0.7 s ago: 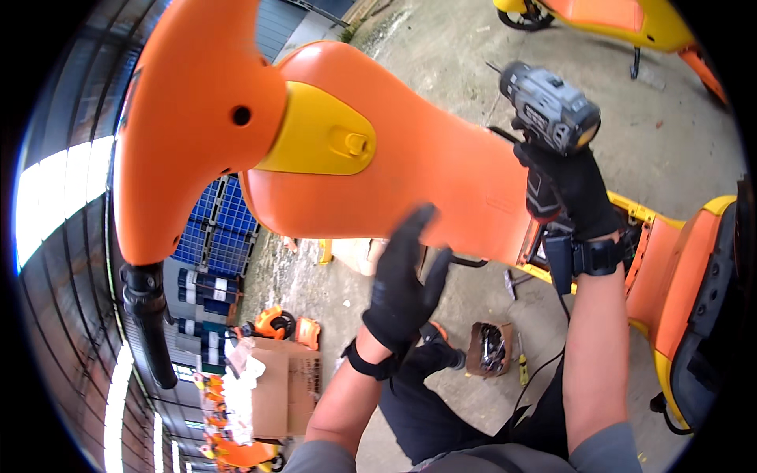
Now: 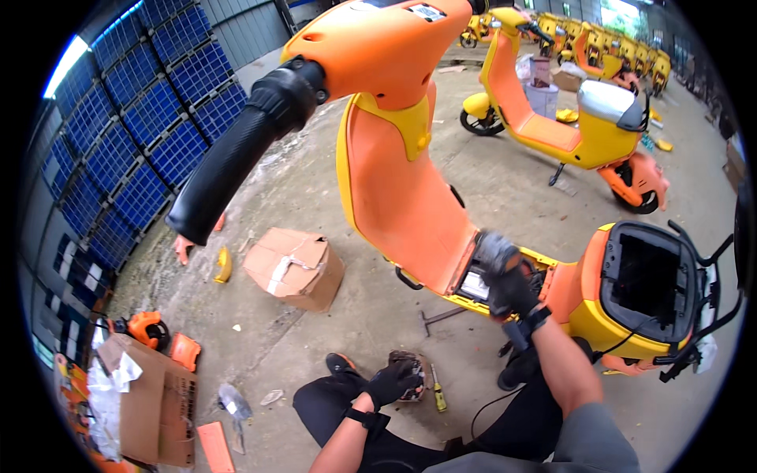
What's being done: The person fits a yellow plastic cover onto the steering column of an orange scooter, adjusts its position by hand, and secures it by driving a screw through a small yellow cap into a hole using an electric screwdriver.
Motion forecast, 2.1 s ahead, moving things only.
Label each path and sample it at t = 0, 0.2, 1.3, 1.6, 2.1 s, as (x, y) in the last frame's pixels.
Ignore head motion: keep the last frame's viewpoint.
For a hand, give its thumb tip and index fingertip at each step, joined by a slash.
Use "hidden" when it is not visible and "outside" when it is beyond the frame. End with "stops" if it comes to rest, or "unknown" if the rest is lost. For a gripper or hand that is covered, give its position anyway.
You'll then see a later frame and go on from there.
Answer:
grey cordless electric screwdriver: (494, 254) (461, 329) (445, 378) (428, 376) (418, 390)
left hand: (418, 380)/(417, 368) (433, 390)/(429, 386) (331, 322)/(326, 317) (324, 330)/(318, 327) (325, 331)/(317, 324)
right hand: (480, 282)/(482, 266) (463, 352)/(464, 345) (460, 395)/(460, 384) (445, 387)/(440, 366) (428, 389)/(426, 382)

